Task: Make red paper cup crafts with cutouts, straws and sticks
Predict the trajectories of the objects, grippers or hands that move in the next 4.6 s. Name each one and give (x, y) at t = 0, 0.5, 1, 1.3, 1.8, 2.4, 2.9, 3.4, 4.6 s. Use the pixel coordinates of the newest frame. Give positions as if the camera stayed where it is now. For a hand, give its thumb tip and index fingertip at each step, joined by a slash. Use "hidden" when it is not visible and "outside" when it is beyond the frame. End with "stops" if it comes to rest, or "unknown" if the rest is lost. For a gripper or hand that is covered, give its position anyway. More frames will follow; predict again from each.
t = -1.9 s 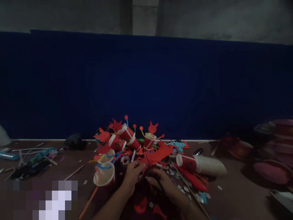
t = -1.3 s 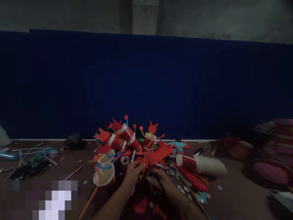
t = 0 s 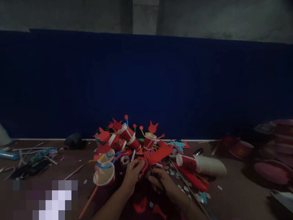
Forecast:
right hand: (147, 177)/(149, 181) (147, 176)/(149, 180) (146, 178)/(148, 181) (147, 177)/(148, 181) (147, 178)/(148, 180) (147, 176)/(148, 181) (147, 179)/(149, 180) (147, 181)/(150, 181) (143, 180)/(141, 180)

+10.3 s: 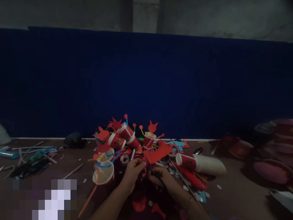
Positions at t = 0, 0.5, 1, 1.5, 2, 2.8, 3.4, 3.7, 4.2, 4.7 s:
right hand: (145, 179)/(150, 180) (146, 180)/(148, 179) (146, 177)/(149, 180) (146, 180)/(149, 180) (146, 180)/(149, 181) (146, 181)/(149, 181) (146, 181)/(148, 180) (146, 180)/(149, 181) (146, 180)/(150, 182) (150, 184)/(151, 187)

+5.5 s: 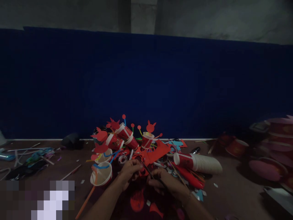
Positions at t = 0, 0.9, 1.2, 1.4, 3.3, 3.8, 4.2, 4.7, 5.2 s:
dark-handled scissors: (149, 173) (150, 173) (155, 168) (154, 171) hidden hidden hidden hidden hidden
small red paper cutout: (141, 166) (142, 167) (142, 163) (139, 177) hidden hidden hidden hidden hidden
red paper cup with blue straws and orange stick: (102, 177) (102, 177) (102, 177) (102, 177) (120, 169) (120, 169) (122, 169) (120, 170) (119, 170)
left hand: (144, 165)/(139, 167) (145, 164)/(139, 168) (144, 160)/(142, 166) (143, 175)/(141, 177) (123, 174)/(116, 161) (124, 171)/(117, 163) (125, 175)/(120, 170) (123, 180)/(118, 176) (143, 186)/(148, 176)
right hand: (148, 183)/(149, 185) (148, 182)/(149, 181) (153, 172)/(154, 170) (155, 176)/(155, 171) (127, 174)/(126, 169) (136, 173)/(133, 169) (154, 161)/(150, 161) (164, 161)/(160, 162) (160, 160)/(160, 163)

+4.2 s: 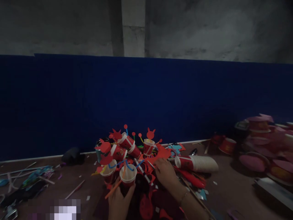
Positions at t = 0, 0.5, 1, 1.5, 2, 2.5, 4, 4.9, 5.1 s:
red paper cup with blue straws and orange stick: (128, 178) (127, 179) (115, 190) stops
small piece of white tape: hidden hidden (161, 161) (151, 167) (156, 173) (149, 170) (150, 174) stops
left hand: (131, 185)/(125, 181) (129, 191)/(123, 188) (150, 192)/(154, 182) (147, 176)/(148, 166) (150, 176)/(153, 172) (147, 171)/(146, 172) (148, 178)/(150, 172) stops
right hand: (157, 167)/(153, 167) (166, 166)/(163, 167) (163, 164)/(164, 168) (155, 170)/(155, 172) (156, 169)/(159, 175) (151, 174)/(147, 168) (153, 177)/(149, 178) (153, 177)/(154, 185) (154, 177)/(156, 187)

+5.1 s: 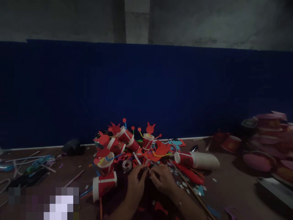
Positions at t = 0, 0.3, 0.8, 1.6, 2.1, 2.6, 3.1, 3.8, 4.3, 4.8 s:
small piece of white tape: (149, 169) (149, 170) (149, 170) (154, 168) (144, 160) (145, 165) stops
left hand: (146, 170)/(148, 167) (146, 170)/(148, 170) (146, 169)/(149, 169) (150, 175)/(154, 173) (140, 164)/(142, 165) (143, 166)/(143, 166) (144, 168)/(144, 170) stops
right hand: (152, 171)/(153, 181) (151, 172)/(153, 182) (151, 172)/(153, 181) (156, 162)/(153, 164) (147, 170)/(144, 167) (149, 168)/(145, 169) (149, 169)/(147, 173) (149, 168)/(146, 173) (148, 167)/(147, 175) (147, 166)/(149, 176)

